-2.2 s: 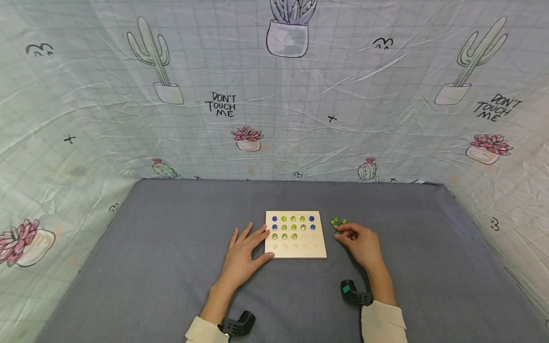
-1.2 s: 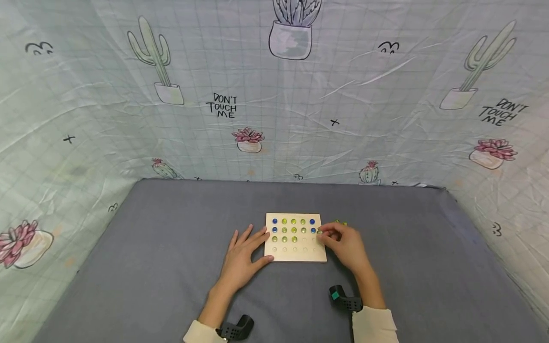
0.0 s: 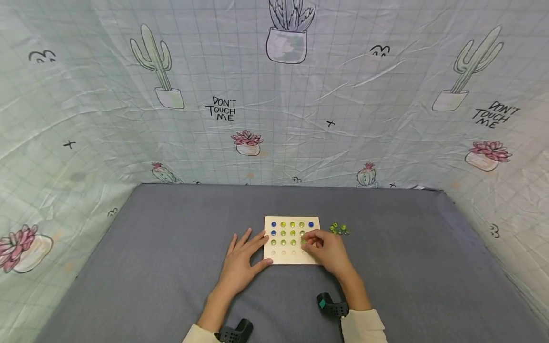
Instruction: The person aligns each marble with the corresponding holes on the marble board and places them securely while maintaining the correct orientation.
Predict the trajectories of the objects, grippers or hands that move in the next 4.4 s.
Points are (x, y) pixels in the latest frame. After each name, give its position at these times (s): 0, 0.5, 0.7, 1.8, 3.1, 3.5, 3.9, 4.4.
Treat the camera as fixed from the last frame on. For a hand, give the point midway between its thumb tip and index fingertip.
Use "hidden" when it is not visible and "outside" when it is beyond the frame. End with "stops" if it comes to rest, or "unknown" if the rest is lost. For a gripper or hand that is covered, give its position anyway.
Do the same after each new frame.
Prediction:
right hand: (301, 244) (301, 244) (301, 243) (324, 230) (346, 228) (348, 231) (344, 232) (344, 234)

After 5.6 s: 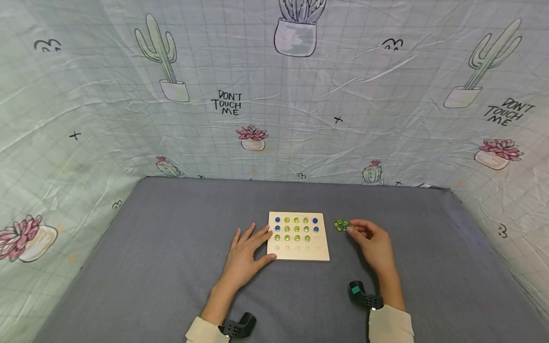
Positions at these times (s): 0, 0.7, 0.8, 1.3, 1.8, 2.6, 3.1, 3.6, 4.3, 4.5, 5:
green glass marble: (349, 228) (335, 227) (332, 227) (324, 230) (320, 235) stops
right hand: (348, 226) (332, 228) (330, 228) (322, 232) (318, 238) stops

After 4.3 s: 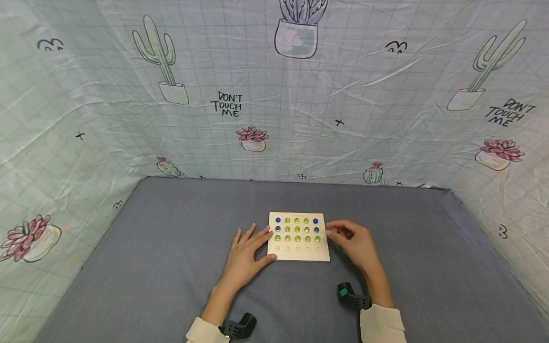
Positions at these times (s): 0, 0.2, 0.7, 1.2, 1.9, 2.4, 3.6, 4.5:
right hand: (326, 231) (333, 228) (341, 229) stops

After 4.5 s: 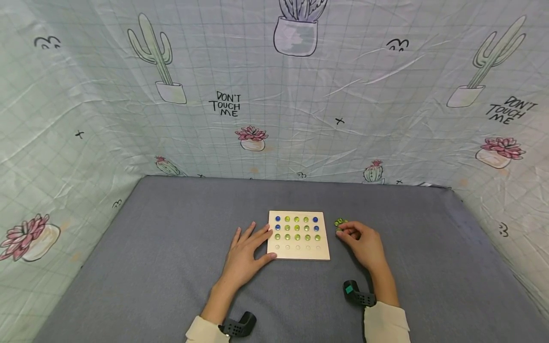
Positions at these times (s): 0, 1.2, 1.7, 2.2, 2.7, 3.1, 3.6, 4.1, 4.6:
green glass marble: (317, 237) (317, 237) hidden hidden hidden (317, 245) (309, 248) stops
green glass marble: (339, 230) (321, 231) (316, 232) (316, 231) (315, 233) (314, 233) (312, 234) (319, 235) (318, 237)
right hand: (338, 231) (319, 233) (315, 234) (314, 234) (314, 236) (312, 235) (310, 237) (317, 238) (316, 239)

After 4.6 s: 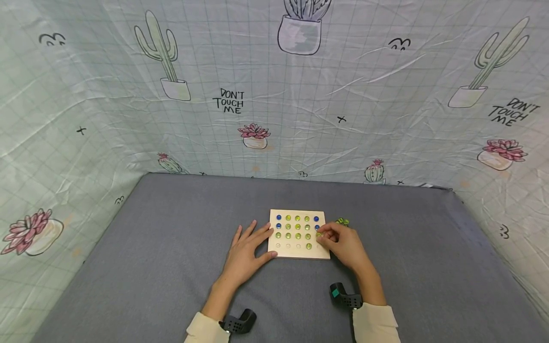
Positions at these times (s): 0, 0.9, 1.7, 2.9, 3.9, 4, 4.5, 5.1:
pale green glass marble: hidden hidden (345, 227) (344, 231) (322, 230) (318, 230) (309, 232) (294, 236)
right hand: (316, 237) (340, 228) (345, 229) (343, 232) (319, 232) (317, 232) (306, 235) (291, 239)

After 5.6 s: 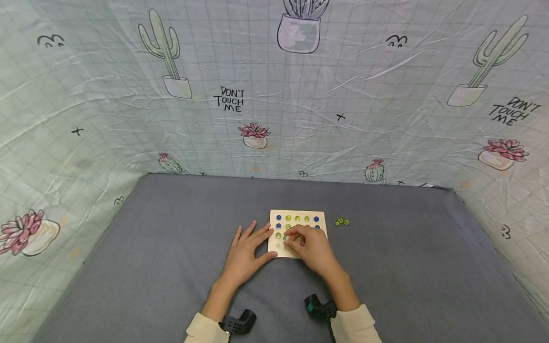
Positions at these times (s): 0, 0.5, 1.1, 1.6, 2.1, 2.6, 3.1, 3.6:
right hand: (283, 240) (278, 243) (276, 246) (276, 247) (281, 241) (291, 234) (303, 233) (315, 231)

